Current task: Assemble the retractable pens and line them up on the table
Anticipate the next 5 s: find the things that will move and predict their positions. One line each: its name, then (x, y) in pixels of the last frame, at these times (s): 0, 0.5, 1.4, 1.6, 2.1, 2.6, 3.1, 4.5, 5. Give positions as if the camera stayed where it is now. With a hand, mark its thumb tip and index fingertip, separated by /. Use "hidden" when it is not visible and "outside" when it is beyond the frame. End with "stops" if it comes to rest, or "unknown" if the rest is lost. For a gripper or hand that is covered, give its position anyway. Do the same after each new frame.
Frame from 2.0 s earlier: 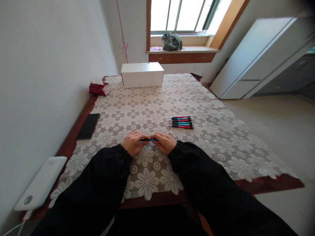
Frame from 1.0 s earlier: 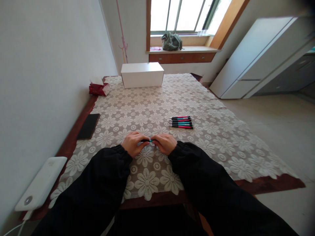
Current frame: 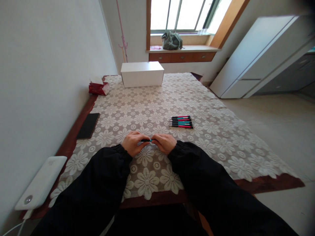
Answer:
teal pen barrel: (152, 140) (151, 141) (153, 140) (153, 140) (153, 140) (151, 140) (152, 141) (151, 140) (167, 131)
black pen grip section: (146, 140) (146, 141) (146, 140) (146, 140) (146, 140) (145, 140) (145, 141) (144, 140) (161, 131)
left hand: (149, 143)/(150, 141) (149, 143)/(149, 140) (149, 143)/(149, 140) (149, 142)/(149, 140) (149, 142)/(149, 141) (149, 142)/(149, 140) (149, 142)/(149, 141) (148, 140)/(147, 140) (145, 138)/(146, 134)
right hand: (152, 142)/(152, 142) (152, 142)/(152, 142) (151, 143)/(151, 140) (152, 142)/(151, 141) (151, 143)/(151, 141) (152, 141)/(153, 143) (152, 141)/(154, 143) (152, 140)/(154, 142) (168, 132)/(168, 132)

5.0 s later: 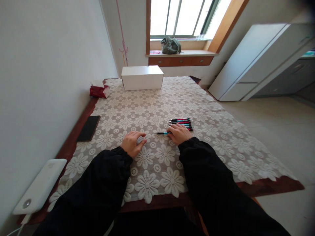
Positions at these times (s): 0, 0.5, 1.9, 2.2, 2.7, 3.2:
teal pen barrel: (167, 133) (179, 129) (181, 130) stops
black pen grip section: (161, 133) (173, 129) (176, 130) (175, 130) (175, 130) hidden
left hand: (145, 141)/(146, 136) (146, 141)/(146, 140) (147, 143)/(148, 143) (147, 143)/(148, 143) (147, 145)/(147, 145) (147, 145)/(146, 146)
right hand: (168, 134)/(168, 134) (182, 130)/(181, 130) (182, 131)/(183, 130) (178, 132)/(181, 132) (155, 149)/(160, 149) (172, 136)/(169, 130)

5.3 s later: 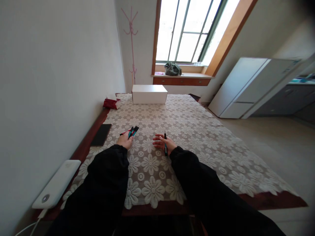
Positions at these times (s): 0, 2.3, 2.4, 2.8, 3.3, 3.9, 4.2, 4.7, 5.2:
teal pen barrel: (166, 147) (169, 138) (164, 140) (159, 146) (157, 148) stops
black pen grip section: (165, 136) (163, 133) (158, 136) (156, 140) (155, 145) (153, 151) stops
bunch of red and teal pens: (132, 132) (112, 145) (118, 143) stops
left hand: (132, 137)/(133, 135) (131, 144)/(130, 134) (141, 145)/(143, 135) (155, 149)/(155, 148) (152, 152)/(153, 155) (156, 154)/(155, 151) stops
right hand: (157, 137)/(156, 136) (160, 136)/(159, 143) (157, 140)/(157, 142) (157, 149)/(154, 149) (157, 152)/(158, 154) stops

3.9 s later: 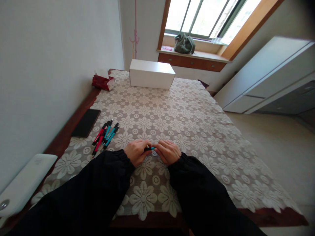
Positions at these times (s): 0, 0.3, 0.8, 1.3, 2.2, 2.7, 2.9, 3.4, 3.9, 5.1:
teal pen barrel: (153, 148) (153, 150) (152, 150) (153, 150) (153, 151) (160, 147) (161, 146) (160, 146) (160, 145) (162, 143)
thin white pen refill: hidden hidden hidden hidden hidden (152, 145) (152, 144) (153, 145) (153, 148) (155, 151)
left hand: (151, 153)/(150, 149) (151, 152)/(148, 152) (151, 152)/(148, 152) (150, 152)/(149, 151) (149, 150)/(147, 154) (145, 145)/(146, 146) (143, 144)/(144, 144) (143, 145)/(148, 145) (147, 149)/(151, 147) (147, 152)/(147, 152)
right hand: (154, 151)/(153, 149) (154, 151)/(154, 151) (153, 152)/(153, 151) (153, 152)/(152, 151) (154, 152)/(153, 152) (159, 148)/(156, 147) (162, 146)/(158, 145) (162, 146)/(155, 143) (159, 148)/(158, 148) (165, 150)/(164, 151)

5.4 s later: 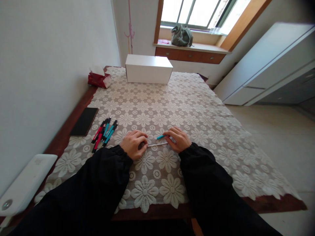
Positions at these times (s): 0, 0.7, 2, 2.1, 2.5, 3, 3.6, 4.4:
left hand: (147, 145)/(147, 145) (148, 146)/(149, 147) (146, 150)/(150, 145) (144, 150)/(150, 144) (142, 150)/(146, 145) (144, 146)/(146, 146) stops
right hand: (166, 137)/(163, 137) (165, 137)/(161, 139) (161, 146)/(160, 146) (160, 146)/(159, 146) (161, 143)/(159, 143) (160, 141)/(160, 142) (159, 145)/(159, 145) (158, 144)/(159, 145)

